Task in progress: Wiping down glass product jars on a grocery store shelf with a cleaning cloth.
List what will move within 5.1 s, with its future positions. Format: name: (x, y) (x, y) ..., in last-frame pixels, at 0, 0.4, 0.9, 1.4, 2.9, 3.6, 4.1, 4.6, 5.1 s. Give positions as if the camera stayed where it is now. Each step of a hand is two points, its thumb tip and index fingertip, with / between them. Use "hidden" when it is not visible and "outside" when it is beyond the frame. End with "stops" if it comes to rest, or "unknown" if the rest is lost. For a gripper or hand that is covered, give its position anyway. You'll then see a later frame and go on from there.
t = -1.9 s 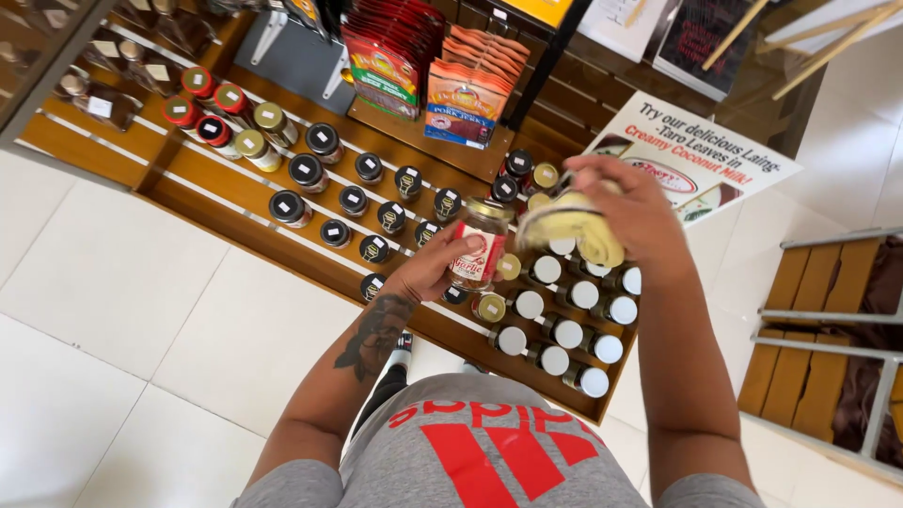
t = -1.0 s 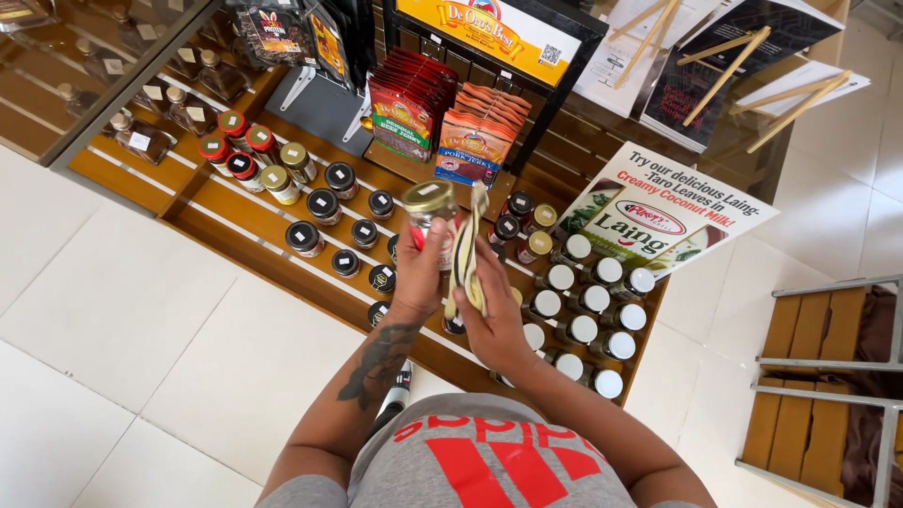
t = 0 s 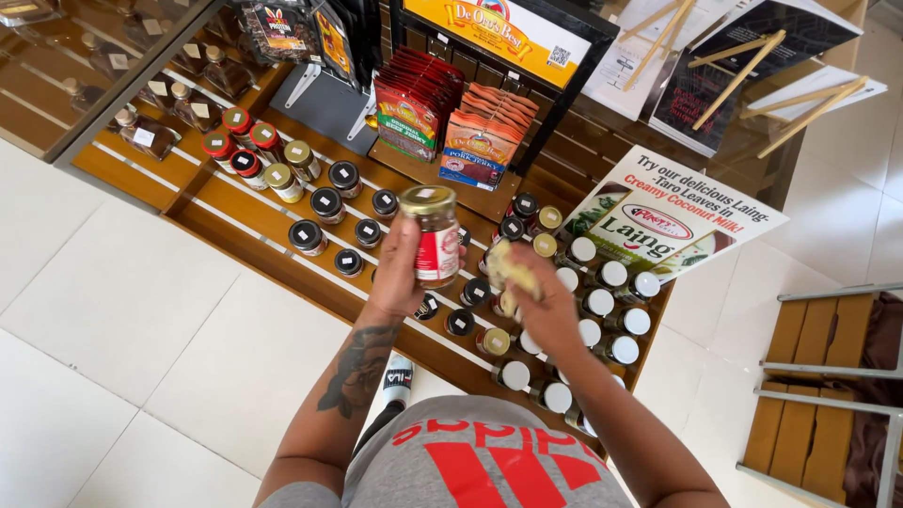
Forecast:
yellow striped cleaning cloth: (511, 268) (483, 258) (512, 290) (499, 290) (559, 283) (539, 295) (533, 294) (545, 286) (546, 273)
gold-lidded garlic jar with red label: (432, 236) (472, 236) (457, 238) (445, 237) (544, 262) (524, 269) stops
left hand: (407, 221)/(438, 208) (467, 261)/(469, 232) (441, 225)/(456, 202) (446, 234)/(456, 213) (479, 290)/(478, 275) (471, 292)/(471, 278) (471, 298)/(473, 284) (473, 298)/(474, 284) (482, 296)/(482, 283)
right hand: (512, 287)/(509, 256) (463, 300)/(443, 287) (529, 271)/(525, 245) (518, 312)/(504, 294) (546, 279)/(558, 245) (522, 282)/(533, 251) (518, 280)/(528, 250) (538, 274)/(547, 254) (526, 247)/(554, 228)

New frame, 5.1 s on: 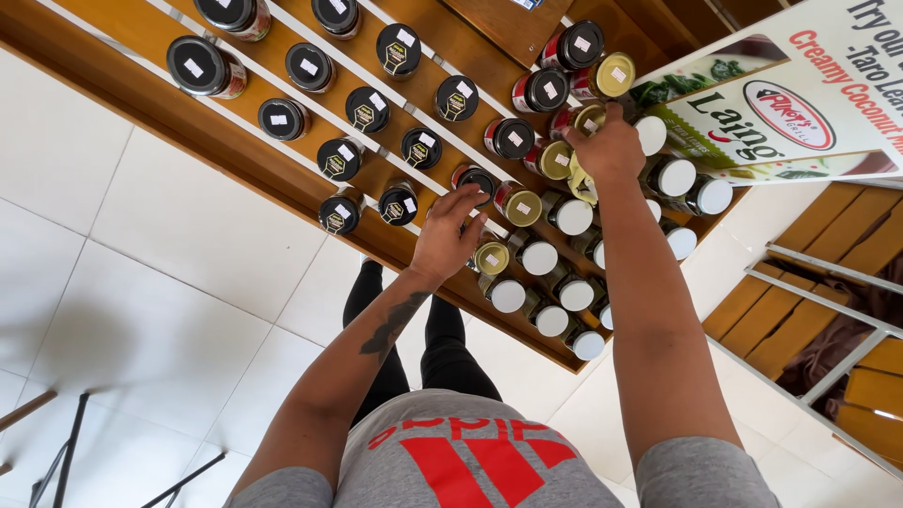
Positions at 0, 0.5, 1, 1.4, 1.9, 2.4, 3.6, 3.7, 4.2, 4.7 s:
yellow striped cleaning cloth: (581, 176) (612, 177) (676, 338) (827, 421) (678, 315) (688, 358) (743, 412) (692, 428) (655, 422) (672, 266)
gold-lidded garlic jar with red label: (578, 123) (617, 134) (608, 242) (576, 249) (562, 248) (529, 232) (542, 258) (563, 279) (600, 317) (653, 199)
left hand: (483, 219)/(486, 198) (491, 217)/(493, 195) (603, 301)/(623, 215) (579, 303)/(612, 236) (547, 270)/(600, 228) (501, 243)/(572, 213) (557, 362)/(575, 246) (566, 387)/(598, 255) (585, 398)/(644, 258) (533, 240)/(528, 181)
right hand: (563, 132)/(614, 103) (613, 150)/(657, 111) (658, 312)/(672, 226) (882, 440)/outside (656, 347)/(707, 271) (654, 397)/(691, 356) (838, 393)/(840, 354) (714, 403)/(778, 303) (610, 422)/(659, 327) (653, 251)/(702, 181)

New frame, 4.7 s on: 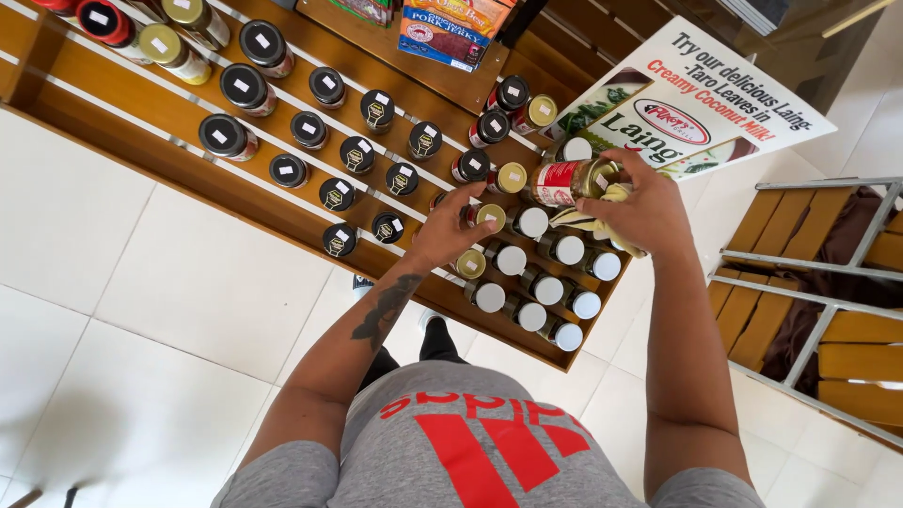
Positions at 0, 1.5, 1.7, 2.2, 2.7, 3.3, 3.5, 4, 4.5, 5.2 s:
yellow striped cleaning cloth: (595, 222) (535, 145) (540, 158) (538, 150) (545, 170) (506, 183) (510, 197) (530, 202) (558, 149) (547, 146)
gold-lidded garlic jar with red label: (576, 181) (522, 144) (522, 144) (525, 143) stops
left hand: (494, 225)/(484, 184) (500, 217)/(499, 184) (499, 219)/(497, 186) (497, 231)/(496, 199) (494, 233)/(491, 201) (493, 245)/(490, 213) (488, 247)/(484, 217) (478, 240)/(475, 212) (467, 228)/(462, 200) (454, 217)/(450, 192)
right hand: (578, 211)/(601, 158) (519, 160)/(537, 123) (519, 157)/(540, 121) (533, 156)/(534, 129) (544, 145)/(561, 135) (511, 202)/(517, 177) (513, 215)/(516, 192) (548, 191)/(538, 185) (547, 116)/(567, 92) (529, 113)/(553, 100)

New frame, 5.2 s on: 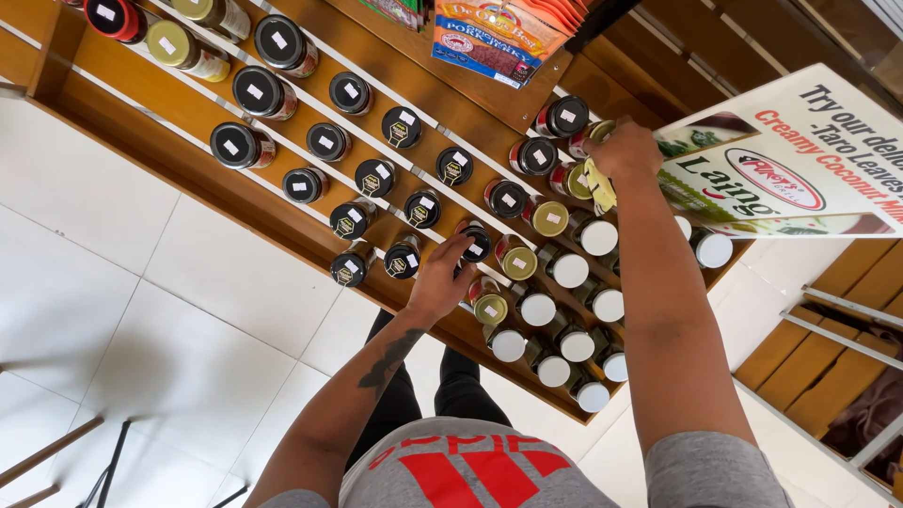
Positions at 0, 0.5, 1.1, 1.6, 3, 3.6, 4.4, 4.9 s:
yellow striped cleaning cloth: (600, 186) (651, 184) (639, 464) (541, 440) (501, 439) (545, 444) (544, 462) (512, 456)
gold-lidded garlic jar with red label: (593, 138) (642, 137) (544, 333) (505, 289) (493, 309) (479, 289) (504, 315) (516, 316)
left hand: (473, 267)/(472, 238) (484, 263)/(481, 231) (546, 418)/(567, 336) (491, 329)/(521, 298) (517, 443)/(511, 353) (504, 412)/(496, 330) (528, 454)/(527, 347) (552, 462)/(545, 372)
right hand: (582, 146)/(616, 130) (649, 149)/(694, 128) (643, 449)/(657, 377) (524, 458)/(554, 460) (545, 428)/(549, 372) (568, 439)/(548, 395) (554, 463)/(564, 408) (568, 418)/(550, 371)

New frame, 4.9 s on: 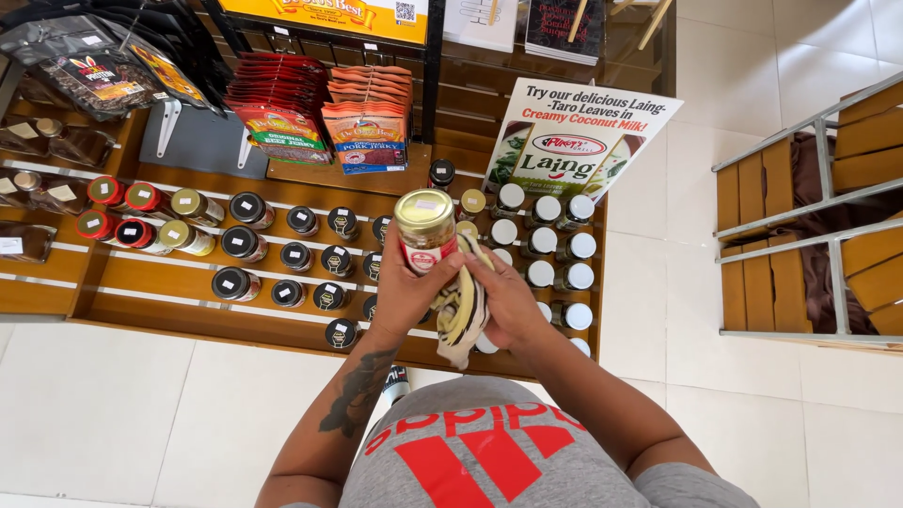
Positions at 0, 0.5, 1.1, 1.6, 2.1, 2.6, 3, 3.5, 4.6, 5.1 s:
yellow striped cleaning cloth: (463, 308) (465, 228) (462, 318) (465, 310) (497, 255) (529, 261) (523, 278) (527, 215) hidden hidden
gold-lidded garlic jar with red label: (426, 233) (430, 248) (431, 242) (435, 241) (454, 251) (468, 260) (484, 260) (499, 188) (462, 174) (463, 177)
left hand: (458, 257)/(430, 215) (457, 275)/(434, 228) (462, 272)/(437, 227) (464, 272)/(436, 220) (477, 284)/(452, 223) (482, 293)/(464, 234) (497, 294)/(479, 230) (468, 268)/(446, 234) (445, 239)/(430, 216) (447, 216)/(433, 193)
right hand: (471, 254)/(455, 244) (475, 238)/(462, 208) (470, 249)/(444, 248) (470, 245)/(445, 242) (507, 221)/(484, 213) (503, 243)/(493, 213) (490, 285)/(478, 236) (505, 210)/(506, 169) (475, 187)/(461, 161) (479, 190)/(461, 165)

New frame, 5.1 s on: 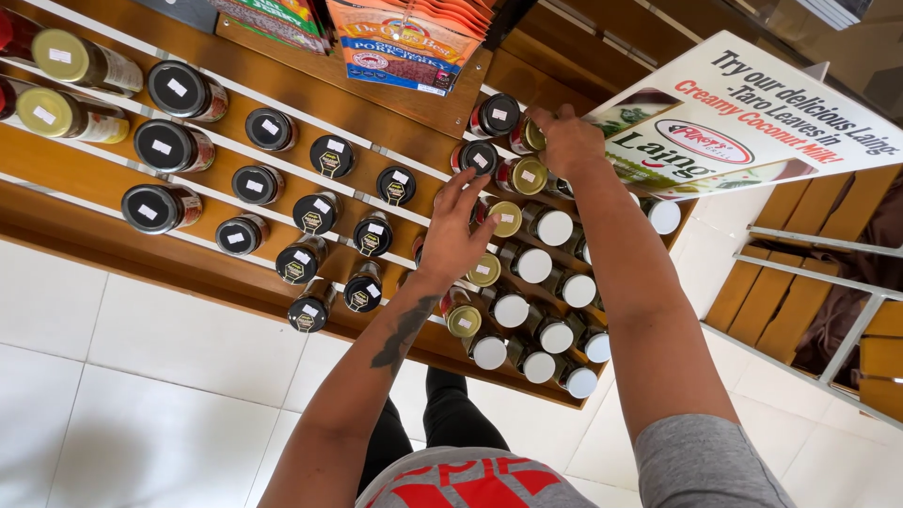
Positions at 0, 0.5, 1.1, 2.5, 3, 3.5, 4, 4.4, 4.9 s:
yellow striped cleaning cloth: hidden hidden hidden (635, 349) (576, 503) (590, 455) (520, 397) (587, 397) (644, 480)
gold-lidded garlic jar with red label: (528, 134) (530, 135) (531, 135) hidden hidden hidden (616, 310) stops
black-lidded jar with red label: (494, 114) (494, 114) (494, 114) (541, 249) (483, 239) (477, 247) (487, 265) (505, 305) (512, 312)
left hand: (496, 219)/(486, 177) (496, 214)/(484, 175) (488, 222)/(477, 184) (574, 348)/(580, 238) (493, 311)/(524, 281) (478, 319)/(519, 282) (570, 407)/(506, 302) (554, 427)/(536, 326) (532, 432)/(542, 335)
right hand: (545, 163)/(531, 113) (548, 165)/(541, 104) (548, 159)/(543, 104) (585, 370)/(604, 271) outside (543, 463)/(581, 456) (565, 346)/(525, 331) (621, 430)/(626, 382) (611, 459)/(620, 338)

